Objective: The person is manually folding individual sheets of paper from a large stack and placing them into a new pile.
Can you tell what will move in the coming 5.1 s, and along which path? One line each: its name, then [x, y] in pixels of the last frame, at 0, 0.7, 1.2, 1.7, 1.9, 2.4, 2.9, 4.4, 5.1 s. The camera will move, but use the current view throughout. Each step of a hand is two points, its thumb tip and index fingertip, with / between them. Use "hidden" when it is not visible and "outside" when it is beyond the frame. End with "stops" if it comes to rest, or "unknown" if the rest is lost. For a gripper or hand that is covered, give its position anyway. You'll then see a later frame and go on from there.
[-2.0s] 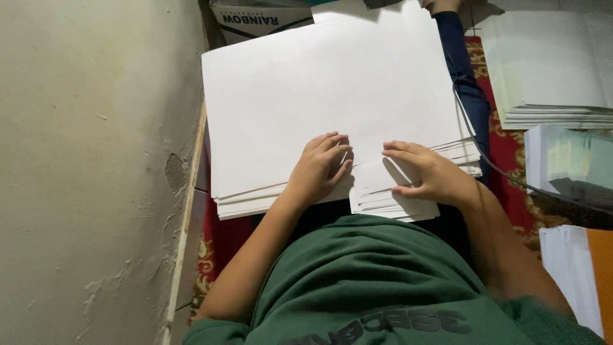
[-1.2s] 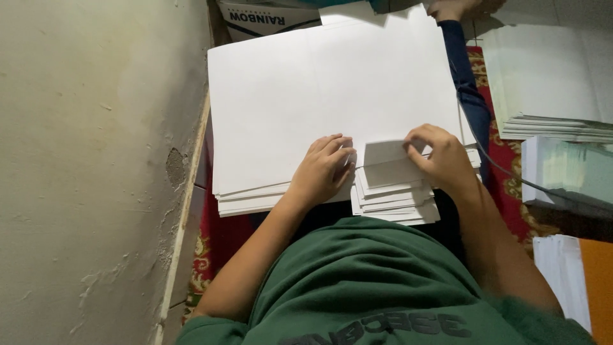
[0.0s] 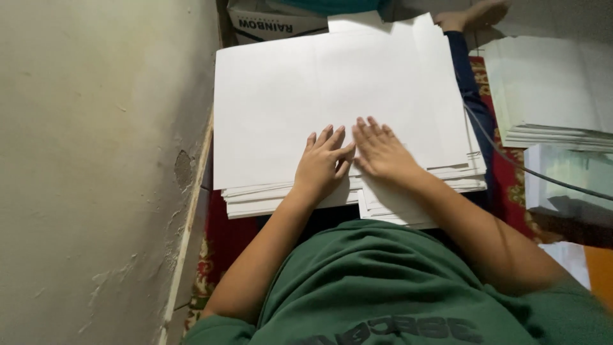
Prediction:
white paper folder sheet with printed cover: [337, 105] [335, 105] [333, 106] [319, 105] [303, 116] [287, 119] [288, 120] [287, 120] [323, 114]
left hand: [351, 161]/[355, 146] [347, 161]/[356, 145] [369, 178]/[350, 144] [340, 163]/[346, 169] [339, 182]/[344, 179] [356, 179]/[368, 160] [359, 180]/[376, 163] [359, 186]/[380, 170] [366, 182]/[388, 173]
right hand: [354, 161]/[353, 128] [381, 149]/[386, 116] [404, 143]/[418, 117] [435, 152]/[451, 121] [427, 153]/[445, 122] [402, 159]/[385, 145] [373, 152]/[378, 126] [377, 91]/[382, 69] [449, 60]/[429, 62]

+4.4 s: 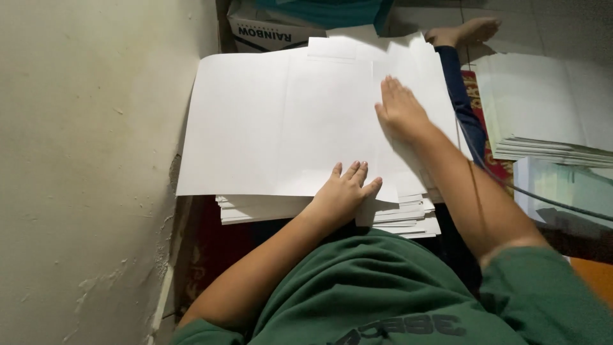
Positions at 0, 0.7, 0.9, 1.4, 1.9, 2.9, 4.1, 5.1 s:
white paper folder sheet with printed cover: [289, 127] [329, 123] [391, 150] [346, 141] [345, 144] [340, 150] stops
left hand: [357, 196]/[379, 181] [371, 192]/[394, 184] [344, 230]/[380, 223] [277, 135]/[252, 115] [294, 121]/[271, 99] [324, 136]/[313, 114] [281, 139]/[263, 121] [282, 163]/[261, 141]
right hand: [378, 103]/[383, 82] [451, 78]/[431, 79] [491, 76]/[475, 67] [415, 120]/[429, 101] [407, 127]/[420, 106] [337, 157]/[334, 123] [375, 114]/[389, 90] [398, 131]/[412, 109]

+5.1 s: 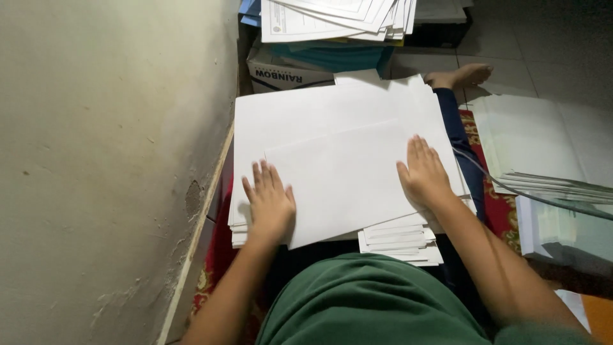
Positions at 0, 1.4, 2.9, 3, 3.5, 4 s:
white paper folder sheet with printed cover: [343, 182] [344, 180] [337, 138] [347, 127] [331, 26] [331, 26]
white paper folder sheet with printed cover: [335, 110] [335, 110] [335, 110] [335, 110] [335, 110] [344, 147]
left hand: [289, 189]/[271, 169] [320, 248]/[323, 202] [317, 184]/[306, 166] [300, 181]/[288, 163] [307, 183]/[313, 173] [356, 210]/[360, 192]
right hand: [398, 162]/[410, 142] [397, 186]/[417, 165] [390, 195]/[388, 180] [395, 181]/[394, 168] [410, 41]/[402, 40] [393, 221]/[390, 205]

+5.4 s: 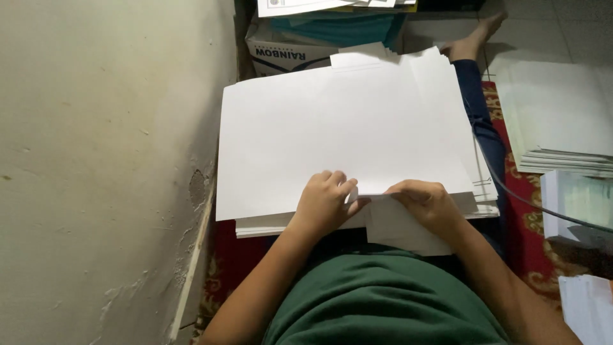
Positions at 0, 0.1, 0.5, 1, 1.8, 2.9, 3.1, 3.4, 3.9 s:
white paper folder sheet with printed cover: [340, 136] [342, 137] [339, 136] [337, 136] [338, 137] [300, 137] stops
left hand: [366, 200]/[354, 184] [365, 199]/[362, 189] [359, 193]/[357, 169] [350, 185]/[347, 159] [375, 211]/[373, 178] [362, 201]/[375, 188] [360, 204]/[376, 189] [360, 211]/[383, 198] [357, 211]/[382, 198]
right hand: [392, 192]/[385, 196] [393, 194]/[387, 195] [363, 187]/[361, 164] [350, 188]/[351, 158] [377, 172]/[383, 141] [387, 198]/[397, 173] [388, 196]/[385, 174] [390, 159]/[398, 136] [387, 154]/[400, 128]

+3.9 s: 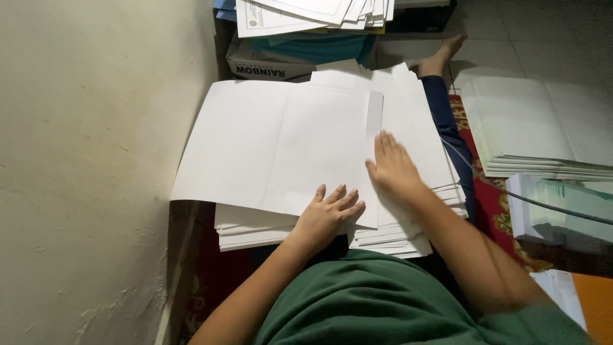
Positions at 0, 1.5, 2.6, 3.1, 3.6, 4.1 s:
white paper folder sheet with printed cover: [282, 149] [280, 146] [337, 146] [332, 165] [328, 167] [333, 163]
left hand: [341, 218]/[364, 205] [342, 220]/[363, 203] [259, 151]/[252, 131] [287, 157]/[273, 141] [306, 153]/[298, 134] [312, 181]/[298, 161]
right hand: [366, 162]/[378, 138] [364, 119]/[379, 102] [433, 108]/[468, 82] [382, 147]/[390, 132] [328, 144]/[330, 121] [377, 164]/[393, 141]

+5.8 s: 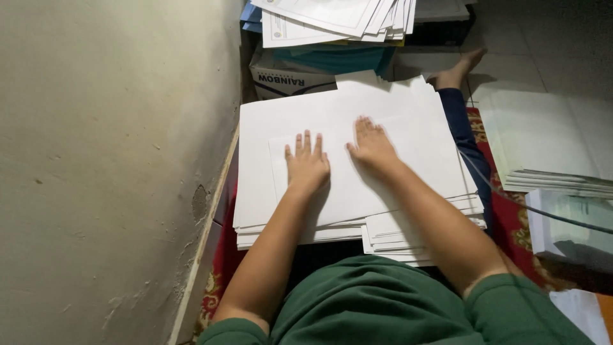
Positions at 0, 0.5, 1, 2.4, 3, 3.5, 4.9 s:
white paper folder sheet with printed cover: [345, 171] [346, 172] [344, 173] [347, 172] [343, 171] [344, 171] [298, 110]
left hand: [324, 154]/[319, 136] [301, 158]/[286, 141] [309, 157]/[296, 140] [306, 190]/[285, 171] [314, 155]/[298, 141] [302, 161]/[286, 146] [309, 184]/[301, 171]
right hand: [347, 145]/[358, 123] [388, 152]/[401, 132] [370, 135]/[383, 117] [390, 162]/[410, 143] [361, 158]/[380, 137] [389, 151]/[411, 135] [387, 175]/[385, 158]

